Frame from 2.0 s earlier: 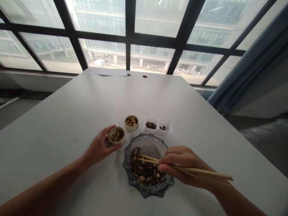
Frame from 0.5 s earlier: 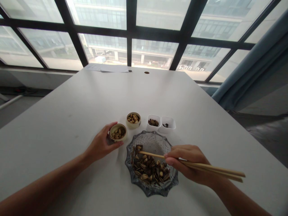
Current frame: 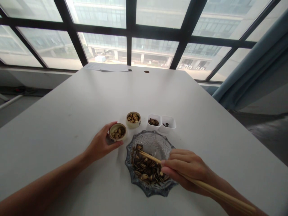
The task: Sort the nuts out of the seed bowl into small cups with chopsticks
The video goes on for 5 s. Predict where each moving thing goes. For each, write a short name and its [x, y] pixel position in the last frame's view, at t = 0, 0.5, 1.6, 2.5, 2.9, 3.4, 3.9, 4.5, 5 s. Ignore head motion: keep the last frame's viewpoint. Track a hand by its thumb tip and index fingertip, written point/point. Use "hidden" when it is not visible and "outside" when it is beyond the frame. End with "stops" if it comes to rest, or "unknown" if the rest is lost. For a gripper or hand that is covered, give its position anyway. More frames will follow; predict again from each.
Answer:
pair of wooden chopsticks: [191, 179] [192, 140] [227, 146] [229, 134] [226, 132] [221, 130] [224, 129] [217, 142] [195, 162]
small dark seed: hidden [146, 141] [161, 116] [170, 120] [168, 122] hidden hidden hidden hidden
left hand: [122, 140]/[117, 123] [122, 140]/[117, 123] [121, 140]/[117, 123] [117, 138]/[110, 124] [119, 141]/[115, 124] [121, 140]/[116, 124] stops
right hand: [164, 168]/[161, 173] [185, 132]/[180, 139] [205, 132]/[201, 134] [214, 123]/[199, 127] [208, 119]/[198, 126] [202, 120]/[195, 127] [200, 123]/[200, 130] [193, 136]/[191, 143] [172, 156]/[175, 164]

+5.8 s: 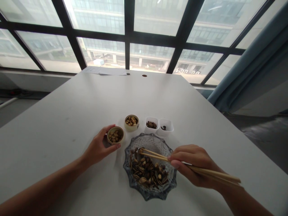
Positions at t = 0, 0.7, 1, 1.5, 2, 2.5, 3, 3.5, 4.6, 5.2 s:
pair of wooden chopsticks: [189, 167] [180, 137] [179, 136] [182, 135] [169, 148] [194, 154] [191, 153] [193, 133] [182, 160] [184, 156]
right hand: [172, 162]/[167, 167] [184, 127]/[179, 136] [182, 127]/[179, 135] [186, 126]/[182, 133] [172, 143]/[162, 145] [176, 149]/[176, 158] [177, 147]/[175, 156] [195, 124]/[186, 131] [169, 155]/[166, 162] [172, 150]/[172, 162]

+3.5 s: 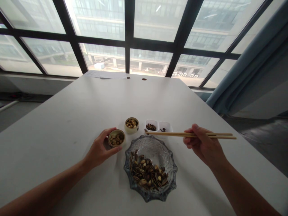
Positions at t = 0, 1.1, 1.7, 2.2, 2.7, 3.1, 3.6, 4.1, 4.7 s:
pair of wooden chopsticks: [191, 135] [181, 161] [183, 158] [181, 142] [197, 143] [199, 142] [191, 162] [193, 162] [196, 161]
right hand: [193, 126]/[185, 133] [168, 156]/[166, 164] [171, 151]/[172, 164] [184, 130]/[177, 141] [195, 133]/[183, 137] [195, 133]/[184, 137] [175, 155]/[180, 171] unknown

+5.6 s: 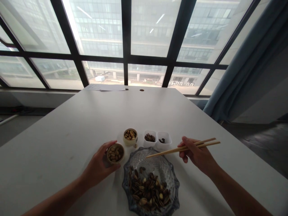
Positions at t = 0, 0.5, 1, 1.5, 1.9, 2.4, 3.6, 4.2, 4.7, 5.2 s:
pair of wooden chopsticks: [183, 149] [184, 148] [158, 136] [156, 136] [156, 137] [164, 137] [157, 151] [196, 170] [196, 171] [201, 170]
right hand: [182, 138]/[178, 147] [174, 138]/[171, 148] [145, 130]/[154, 143] [145, 132]/[153, 144] [145, 131]/[153, 143] [154, 131]/[159, 144] [156, 142]/[151, 152] [181, 161]/[187, 179] [182, 161]/[185, 178] [186, 158]/[189, 176]

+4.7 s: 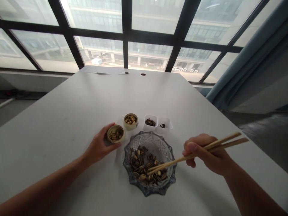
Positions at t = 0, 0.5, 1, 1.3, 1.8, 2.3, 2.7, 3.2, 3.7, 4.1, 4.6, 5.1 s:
pair of wooden chopsticks: [197, 154] [203, 152] [195, 158] [197, 162] [203, 169] [187, 136] [181, 134] [180, 136] [180, 136] [179, 137] [180, 136] [166, 145]
pale nut: hidden hidden hidden [144, 167] [145, 168] [144, 141] [146, 138] [142, 140] [142, 141] [142, 142] [142, 139] hidden
left hand: [120, 142]/[115, 124] [121, 142]/[115, 124] [121, 142]/[115, 124] [121, 142]/[115, 124] [121, 142]/[115, 124] [120, 142]/[115, 124] [120, 142]/[115, 124] [120, 145]/[117, 127] [119, 142]/[117, 131] [118, 141]/[116, 139] [119, 142]/[115, 123] [119, 143]/[117, 124]
right hand: [184, 144]/[184, 159] [189, 141]/[188, 157] [178, 149]/[180, 166] [172, 157]/[181, 173] [175, 164]/[186, 180] [191, 125]/[183, 135] [186, 122]/[182, 133] [182, 125]/[177, 135] [182, 125]/[177, 135] [182, 126]/[176, 135] [184, 124]/[179, 134] [167, 139]/[158, 142]

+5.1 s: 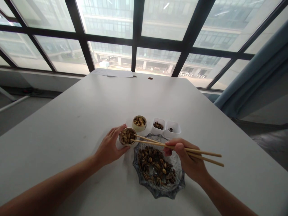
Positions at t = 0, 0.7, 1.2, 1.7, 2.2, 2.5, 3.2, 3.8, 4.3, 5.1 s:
pair of wooden chopsticks: [178, 148] [203, 160] [207, 161] [194, 139] [194, 136] [194, 134] [195, 151] [211, 158] [206, 164] [206, 149]
pale nut: hidden [154, 158] [154, 159] [156, 141] [156, 135] [158, 129] hidden hidden hidden hidden
right hand: [179, 143]/[169, 145] [184, 152]/[188, 169] [188, 154]/[192, 170] [199, 129]/[192, 138] [199, 127]/[193, 135] [201, 126]/[193, 134] [185, 142]/[179, 151] [191, 148]/[190, 165] [181, 159]/[183, 168] [197, 139]/[191, 151]

